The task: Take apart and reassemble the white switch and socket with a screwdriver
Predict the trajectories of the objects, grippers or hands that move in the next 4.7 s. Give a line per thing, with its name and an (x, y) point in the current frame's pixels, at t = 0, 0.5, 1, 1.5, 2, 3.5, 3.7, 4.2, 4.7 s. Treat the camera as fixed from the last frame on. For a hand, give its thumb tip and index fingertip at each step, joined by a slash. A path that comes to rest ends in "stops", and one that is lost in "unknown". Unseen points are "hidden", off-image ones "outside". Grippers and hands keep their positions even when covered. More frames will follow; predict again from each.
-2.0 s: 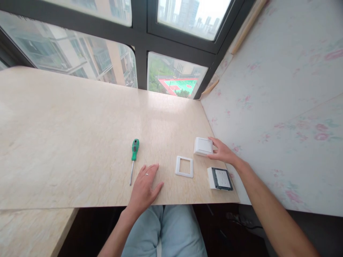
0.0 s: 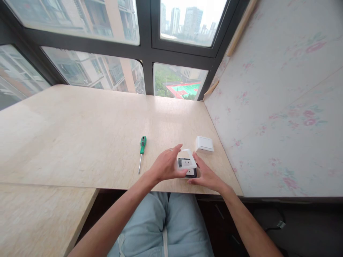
white and gray socket: (188, 168) (189, 168) (187, 167) (187, 167) (187, 167) (186, 168) (187, 169) (192, 170) (218, 173)
white square cover frame: (186, 159) (188, 166) (187, 167) (187, 168) (187, 167) (186, 168) (187, 169) (192, 170) (218, 173)
left hand: (184, 170)/(182, 145) (187, 177)/(190, 155) (185, 179)/(187, 155) (186, 181)/(185, 156) (185, 180)/(185, 157) (186, 181)/(181, 156) (185, 182)/(180, 156) (187, 183)/(184, 155) (209, 182)/(207, 157)
right hand: (188, 182)/(193, 151) (190, 180)/(191, 154) (191, 179)/(191, 157) (191, 181)/(190, 158) (192, 180)/(187, 159) (191, 181)/(186, 162) (191, 182)/(188, 157) (194, 183)/(202, 161) (211, 179)/(231, 168)

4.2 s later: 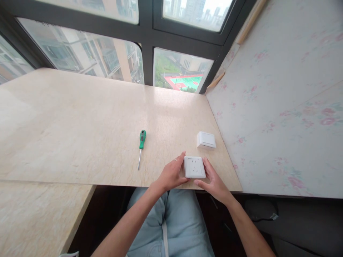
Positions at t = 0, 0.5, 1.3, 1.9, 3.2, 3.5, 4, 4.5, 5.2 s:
white light switch: (206, 140) (206, 140) (208, 139) (201, 147) (208, 154) stops
white and gray socket: (195, 167) (220, 169) (224, 157) stops
white square cover frame: (195, 167) (220, 169) (224, 157) stops
green-handled screwdriver: (141, 146) (141, 146) (141, 146) (141, 146) (141, 146) (141, 146) (141, 146) (160, 144) (213, 140)
left hand: (189, 179)/(186, 151) (210, 178)/(210, 153) (202, 150)/(202, 126) (194, 156)/(193, 133) (202, 164)/(199, 141) (199, 167)/(197, 143) (137, 152)/(134, 146) (160, 143)/(157, 135) (210, 141)/(210, 140)
right hand: (196, 180)/(204, 157) (213, 175)/(234, 165) (217, 162)/(237, 157) (215, 162)/(238, 159) (222, 174)/(233, 167) (205, 178)/(210, 170) (152, 158)/(150, 153) (172, 169)/(168, 165) (196, 177)/(192, 173)

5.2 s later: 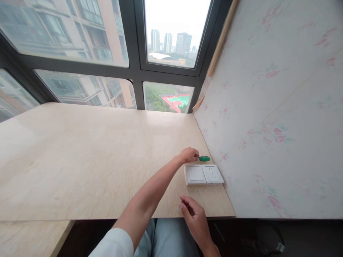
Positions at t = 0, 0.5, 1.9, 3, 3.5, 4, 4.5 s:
left hand: (197, 160)/(198, 159) (201, 159)/(197, 161) (126, 176)/(129, 177) (120, 184)/(122, 185) stops
right hand: (182, 203)/(178, 198) (178, 199)/(173, 197) (159, 182)/(157, 181) (152, 182)/(149, 181) (152, 182)/(149, 182) (152, 182)/(148, 181) (165, 193)/(162, 192)

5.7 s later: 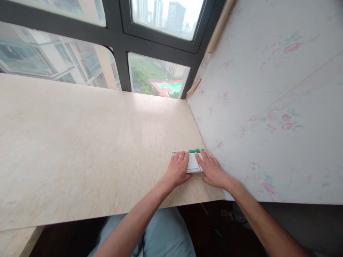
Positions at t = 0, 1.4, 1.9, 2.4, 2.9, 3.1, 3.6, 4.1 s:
white light switch: (190, 163) (52, 191) (46, 191) stops
white and gray socket: (205, 162) (156, 172) (134, 174) (136, 173) (134, 175) (134, 177) (136, 179) (139, 180)
white square cover frame: hidden (156, 172) (133, 175) (135, 173) (132, 175) (133, 178) (134, 180) (138, 180)
left hand: (190, 173)/(191, 153) (55, 206)/(46, 171) (98, 193)/(94, 171) (129, 191)/(124, 159) (121, 176)/(130, 162) (121, 172)/(130, 166) (125, 173)/(131, 170) (128, 174)/(133, 165)
right hand: (207, 174)/(196, 152) (158, 181)/(150, 157) (136, 190)/(133, 157) (141, 186)/(145, 153) (141, 187)/(148, 155) (141, 190)/(146, 158) (138, 195)/(146, 161) (147, 167)/(147, 163)

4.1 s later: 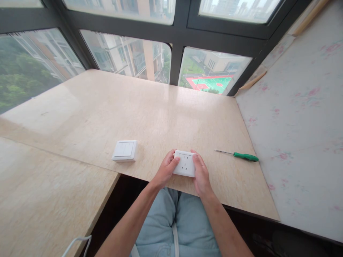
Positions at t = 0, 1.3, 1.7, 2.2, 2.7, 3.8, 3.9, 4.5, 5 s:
left hand: (180, 156)/(180, 150) (179, 152)/(180, 153) (179, 156)/(181, 156) (179, 156)/(181, 157) (179, 158)/(181, 155) (177, 148)/(178, 151) (178, 149)/(179, 151) (183, 168)/(172, 147) (184, 180)/(174, 150)
right hand: (194, 154)/(191, 151) (190, 152)/(188, 154) (194, 158)/(189, 158) (193, 158)/(189, 158) (192, 158)/(189, 156) (182, 171)/(191, 148) (183, 171)/(192, 148) (187, 164)/(190, 152) (184, 174)/(186, 152)

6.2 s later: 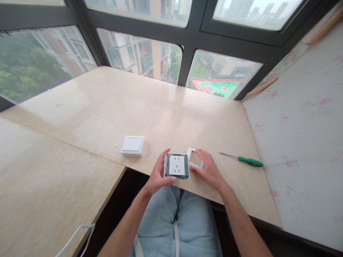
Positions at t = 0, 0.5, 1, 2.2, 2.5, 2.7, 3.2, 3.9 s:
white and gray socket: (176, 166) (180, 166) (181, 166) (177, 164) (170, 162) (170, 161) (170, 160) (169, 159)
green-handled screwdriver: (243, 159) (243, 159) (243, 159) (243, 159) (243, 159) (243, 159) (242, 159) (225, 154)
left hand: (176, 180)/(169, 149) (178, 179)/(171, 148) (180, 178)/(173, 152) (179, 179)/(170, 149) (169, 174)/(163, 150) (167, 172)/(164, 149) stops
right hand: (190, 166)/(194, 149) (193, 171)/(194, 154) (188, 172)/(189, 157) (184, 170)/(183, 158) (187, 166)/(184, 160) (217, 157)/(215, 153) (239, 159)/(242, 158) (222, 150)/(229, 143)

